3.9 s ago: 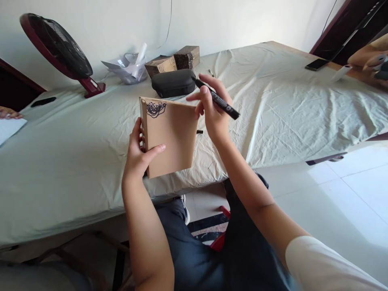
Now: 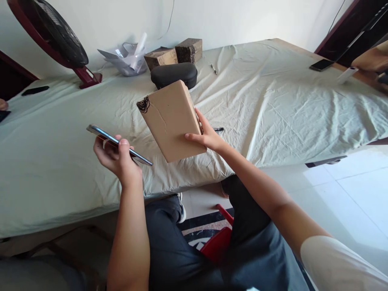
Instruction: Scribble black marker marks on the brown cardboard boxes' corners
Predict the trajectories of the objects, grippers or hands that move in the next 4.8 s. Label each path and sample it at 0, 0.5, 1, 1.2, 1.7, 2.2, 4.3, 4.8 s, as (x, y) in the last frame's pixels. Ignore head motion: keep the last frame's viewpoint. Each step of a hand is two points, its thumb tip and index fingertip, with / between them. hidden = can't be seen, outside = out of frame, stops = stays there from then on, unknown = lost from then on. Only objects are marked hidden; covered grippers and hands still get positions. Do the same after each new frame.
brown cardboard box with scribbled corner: hidden (170, 123) (177, 119) (181, 119) (172, 109) (183, 129) (171, 121) (160, 124)
black marker pen: (217, 129) (217, 129) (217, 129) (217, 129) (217, 129) (217, 129) (217, 129) (210, 132)
black smartphone with blue edge: (119, 145) (122, 141) (139, 152) (139, 154) stops
left hand: (126, 145)/(103, 136) (136, 142)/(105, 132) (151, 149)/(136, 147) (151, 141)/(141, 138) (152, 148)/(151, 126) (158, 134)/(172, 139) (163, 147)/(149, 123) (153, 142)/(132, 122)

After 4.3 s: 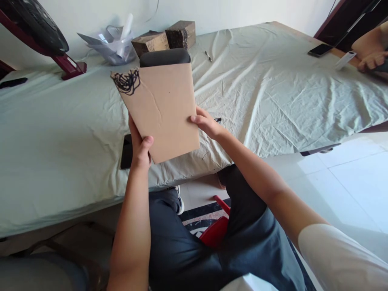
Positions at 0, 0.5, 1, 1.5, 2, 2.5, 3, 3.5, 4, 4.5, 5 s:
brown cardboard box with scribbled corner: (161, 111) (150, 115) (151, 115) (152, 115) (171, 119) (176, 127) (175, 127) (173, 121) (162, 118) (161, 116) (158, 116)
black marker pen: (216, 120) (205, 123) (200, 119) (211, 108) (220, 62) (193, 96) (192, 97) (216, 67) (215, 115) (208, 116) (204, 118)
black marker cap: hidden (195, 126) (191, 118) (198, 117) (198, 117) (198, 117) (198, 117) (198, 117) (198, 117) (198, 117) (191, 115)
left hand: (154, 139)/(138, 114) (144, 134)/(120, 113) (145, 136)/(121, 114) (146, 134)/(121, 114) (160, 131)/(146, 113) (165, 135)/(154, 114) (165, 134)/(154, 114) (160, 135)/(148, 114) (153, 138)/(137, 116) (155, 138)/(137, 113) (152, 140)/(133, 117)
right hand: (187, 119)/(174, 101) (202, 128)/(200, 125) (195, 120)/(194, 120) (208, 116)/(205, 100) (215, 30)/(197, 48) (165, 93)/(164, 91) (164, 90)/(163, 87) (200, 66)/(195, 57) (216, 121)/(212, 117) (212, 118)/(205, 116) (195, 117)/(193, 117)

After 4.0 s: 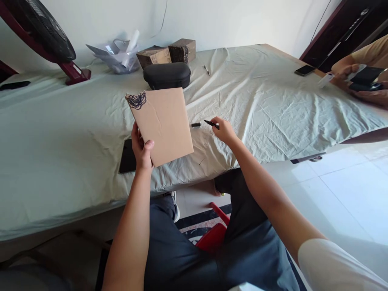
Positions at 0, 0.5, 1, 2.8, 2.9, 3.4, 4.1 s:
brown cardboard box with scribbled corner: (162, 125) (162, 123) (159, 123) hidden (166, 118) stops
black marker pen: (212, 124) (205, 124) (202, 126) (209, 127) stops
black smartphone with blue edge: (128, 156) (128, 156) (128, 156) (130, 150) (128, 148) (127, 151) (103, 132)
left hand: (153, 144)/(139, 123) (156, 144)/(139, 120) (153, 145)/(136, 123) (140, 147)/(121, 144) (136, 145)/(119, 142) (142, 150)/(123, 149) (116, 131)/(84, 121)
right hand: (213, 129)/(209, 125) (209, 126)/(203, 124) (193, 124)/(191, 124) unknown

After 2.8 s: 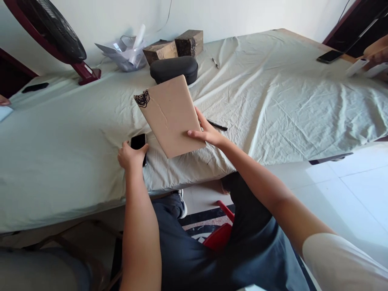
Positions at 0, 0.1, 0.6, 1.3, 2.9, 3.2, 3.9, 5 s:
brown cardboard box with scribbled corner: hidden (173, 117) (173, 113) (173, 114) (176, 116) (175, 112) (171, 100) (166, 92)
black smartphone with blue edge: (138, 148) (137, 146) (136, 149) (113, 131) (144, 145) (139, 142) (135, 135) (135, 135)
left hand: (148, 145)/(131, 142) (144, 143)/(128, 140) (150, 148)/(132, 146) (125, 130)/(95, 121) (155, 144)/(140, 140) (152, 141)/(140, 139) (152, 113)/(148, 86) (146, 130)/(167, 115)

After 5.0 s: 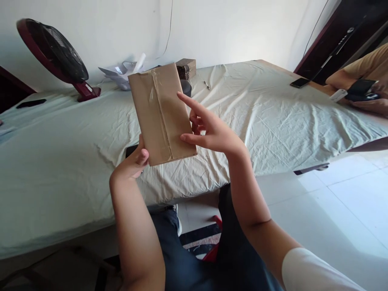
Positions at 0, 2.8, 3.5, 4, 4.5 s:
brown cardboard box with scribbled corner: (162, 115) (178, 137) (174, 129) (173, 128) (174, 134)
left hand: (144, 148)/(163, 133) (152, 136)/(162, 134) (161, 150)/(163, 137) (161, 146)/(160, 139) (167, 155)/(149, 121)
right hand: (182, 135)/(175, 95) (196, 143)/(183, 141) (189, 157)/(193, 113) (189, 154)/(200, 109) (189, 148)/(181, 126)

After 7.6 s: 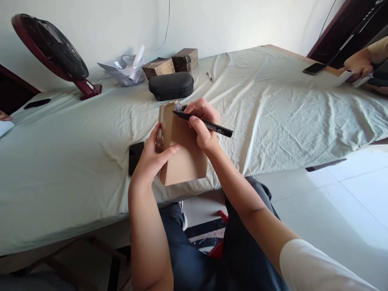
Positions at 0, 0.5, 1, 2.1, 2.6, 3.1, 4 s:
brown cardboard box with scribbled corner: (182, 147) (180, 146) (179, 144) (161, 133) (161, 132) (162, 133) (163, 139)
black marker pen: hidden hidden (212, 113) (208, 137) (208, 135) (206, 136) (211, 138)
left hand: (177, 145)/(161, 123) (176, 145)/(160, 124) (166, 147)/(153, 125) (154, 143)/(132, 127) (152, 143)/(132, 127) (152, 145)/(136, 129) (143, 148)/(151, 141)

